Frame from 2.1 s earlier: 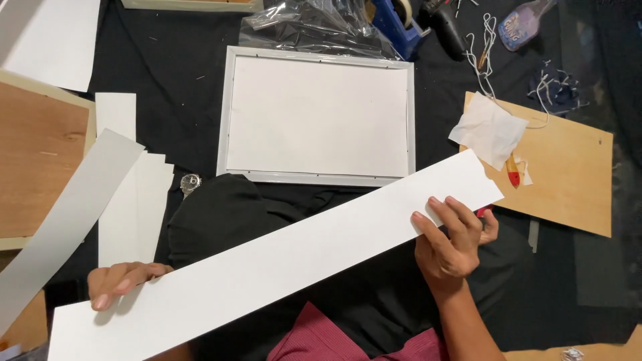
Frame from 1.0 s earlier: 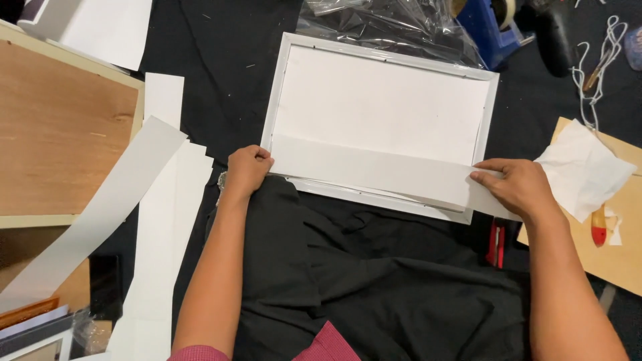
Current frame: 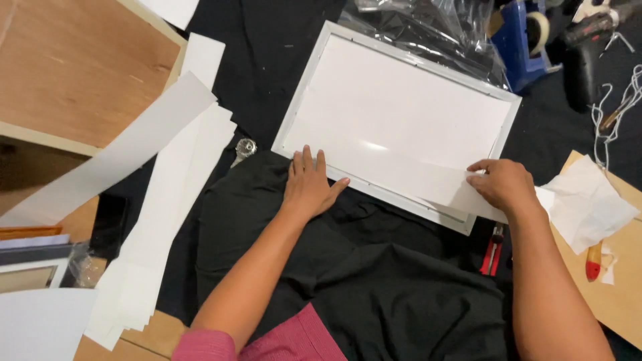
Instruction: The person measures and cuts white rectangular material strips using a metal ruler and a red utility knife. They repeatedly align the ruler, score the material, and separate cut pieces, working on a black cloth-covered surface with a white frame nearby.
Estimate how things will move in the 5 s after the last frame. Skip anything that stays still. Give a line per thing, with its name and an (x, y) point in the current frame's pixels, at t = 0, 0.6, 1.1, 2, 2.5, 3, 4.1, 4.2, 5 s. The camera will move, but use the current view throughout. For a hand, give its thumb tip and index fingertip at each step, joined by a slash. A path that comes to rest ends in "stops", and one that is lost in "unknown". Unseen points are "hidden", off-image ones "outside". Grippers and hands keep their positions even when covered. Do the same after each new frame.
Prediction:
long white strip: (406, 178) (399, 179) (397, 178) (394, 174) (391, 173) (389, 173) (391, 175) (392, 174) (407, 175)
left hand: (347, 179)/(319, 150) (347, 172)/(320, 146) (348, 173)/(321, 148) (347, 175)/(327, 145) (416, 213)/(409, 181) (453, 222)/(456, 206) (452, 207)/(455, 204) (451, 206)/(459, 200) (451, 236)/(468, 197)
right hand: (472, 177)/(469, 176) (469, 187)/(466, 185) (463, 188)/(466, 189) (469, 200)/(473, 191) (465, 205)/(476, 190) (462, 199)/(475, 188) (493, 211)/(508, 192) (496, 211)/(508, 199) (501, 185)/(487, 174)

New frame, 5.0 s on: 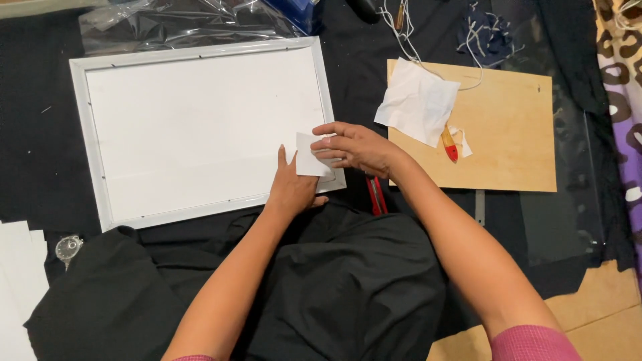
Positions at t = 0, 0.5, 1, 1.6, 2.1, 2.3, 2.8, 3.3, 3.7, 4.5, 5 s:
red utility knife: (375, 194) (375, 194) (375, 194) (375, 194) (387, 193) (406, 158) (371, 157) (369, 161) (359, 161) (345, 169) (347, 170)
right hand: (323, 142)/(313, 133) (336, 139)/(352, 143) (342, 125)/(348, 129) (370, 159)/(381, 169) (374, 180)/(398, 176) (404, 146)/(419, 154) (350, 146)/(349, 130) (345, 140)/(349, 138) (342, 147)/(347, 146) (325, 153)/(333, 160) (329, 154)/(337, 160)

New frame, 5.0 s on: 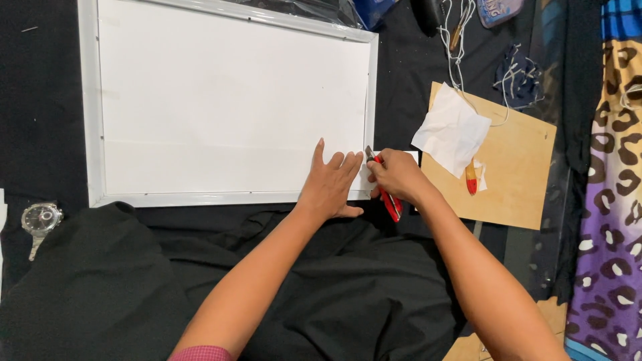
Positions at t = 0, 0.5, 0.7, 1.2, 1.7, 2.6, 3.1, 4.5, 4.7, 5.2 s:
long white strip: (261, 167) (262, 170) (266, 170) (265, 174) (276, 175) (280, 174) (283, 175) (278, 175) (280, 177) (267, 172)
red utility knife: (383, 185) (426, 180) (434, 172) (386, 155) (398, 162) (409, 158) (411, 159) (407, 162) (408, 161) (399, 175)
left hand: (363, 212)/(360, 157) (360, 215)/(361, 167) (361, 217)/(359, 168) (346, 216)/(344, 166) (364, 204)/(357, 159) (349, 180)/(333, 168) (358, 194)/(353, 167) (342, 203)/(349, 164) (336, 204)/(338, 167) (346, 175)/(341, 162)
right hand: (369, 165)/(372, 171) (397, 169)/(411, 172) (401, 161)/(409, 161) (360, 151)/(361, 144) (375, 141)/(364, 145) (394, 129)/(378, 134) (397, 126)/(382, 138) (382, 149)/(377, 139) (387, 142)/(379, 137) (374, 171)/(381, 163)

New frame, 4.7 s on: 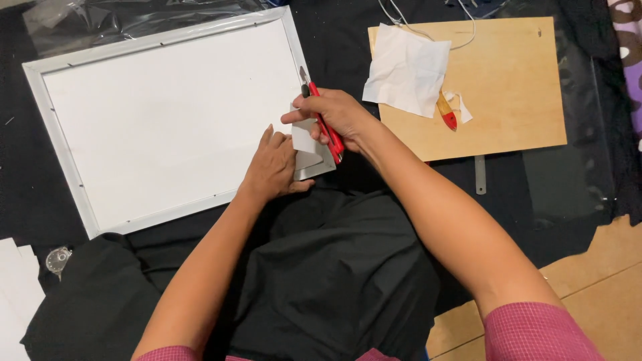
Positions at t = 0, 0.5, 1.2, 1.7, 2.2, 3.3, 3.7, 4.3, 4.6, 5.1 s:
red utility knife: (322, 118) (353, 136) (342, 138) (345, 138) (388, 108) (330, 157) (330, 157) (332, 157) (332, 157) (342, 141)
left hand: (308, 183)/(296, 147) (304, 153)/(298, 141) (298, 151)/(294, 131) (309, 153)/(299, 131) (310, 157)/(307, 140) (308, 164)/(309, 130) stops
right hand: (297, 107)/(296, 105) (329, 139)/(337, 130) (318, 147)/(335, 130) (323, 150)/(337, 131) (373, 91)/(387, 89) (315, 143)/(325, 141) (316, 140)/(328, 141) (318, 140)/(330, 143) (318, 140)/(330, 142) (336, 141)/(340, 140)

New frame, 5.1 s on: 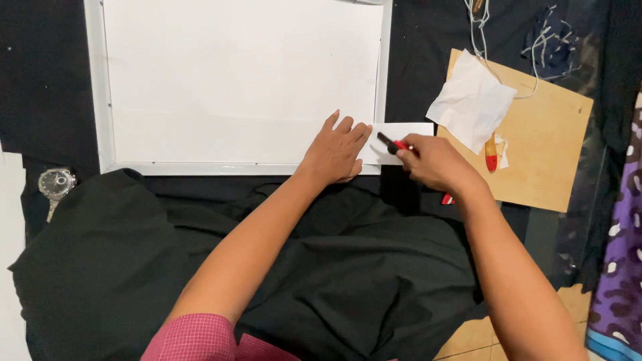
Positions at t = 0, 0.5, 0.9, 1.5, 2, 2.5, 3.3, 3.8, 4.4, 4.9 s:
long white strip: (273, 140) (271, 141) (271, 143) (272, 142) (272, 141) (273, 141) (278, 144) (313, 142) (298, 143) (295, 144)
red utility knife: (406, 153) (397, 194) (393, 199) (393, 198) (394, 196) (393, 198) (498, 187) (485, 216) (477, 249) (475, 294)
metal ruler: (496, 211) (496, 211) (496, 211) (496, 211) (496, 211) (496, 211) hidden hidden (485, 211) (464, 246)
left hand: (360, 161)/(366, 131) (367, 158)/(366, 131) (368, 158)/(366, 132) (368, 158)/(368, 132) (369, 159)/(368, 132) (368, 158)/(368, 131) (366, 159)/(371, 128) (371, 180)/(376, 153) (349, 166)/(353, 114) (349, 172)/(363, 118)
right hand: (404, 152)/(401, 151) (383, 179)/(390, 183) (379, 180)/(385, 186) (378, 182)/(385, 186) (373, 188)/(384, 189) (378, 180)/(390, 183) (493, 163)/(490, 162) (492, 207)/(493, 203) (473, 244)/(482, 249) (473, 280)/(479, 283)

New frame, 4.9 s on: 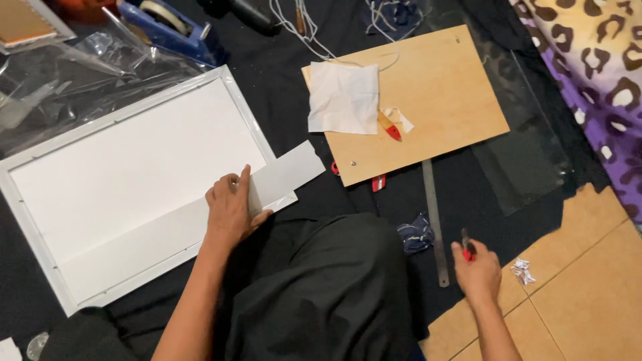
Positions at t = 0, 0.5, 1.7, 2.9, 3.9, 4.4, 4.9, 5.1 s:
long white strip: (201, 219) (183, 227) (396, 157) (412, 152) (409, 155) (406, 156) (410, 155) (414, 153)
red utility knife: (469, 257) (451, 210) (479, 211) (462, 266) (448, 318) (457, 304) (467, 290) (494, 268)
metal ruler: (434, 216) (436, 219) (487, 226) (486, 198) (442, 247) (504, 345) (474, 219) (470, 217)
left hand: (270, 213)/(247, 168) (259, 214)/(234, 167) (439, 203)/(468, 132) (446, 198)/(458, 172) (458, 199)/(461, 178) (456, 195)/(460, 180) (455, 190)/(455, 179) (470, 197)/(471, 172)
right hand: (457, 245)/(470, 243) (431, 204)/(447, 200) (480, 214)/(492, 190) (443, 262)/(448, 244) (442, 312)/(445, 300) outside (455, 273)/(447, 277) (488, 254)/(487, 261)

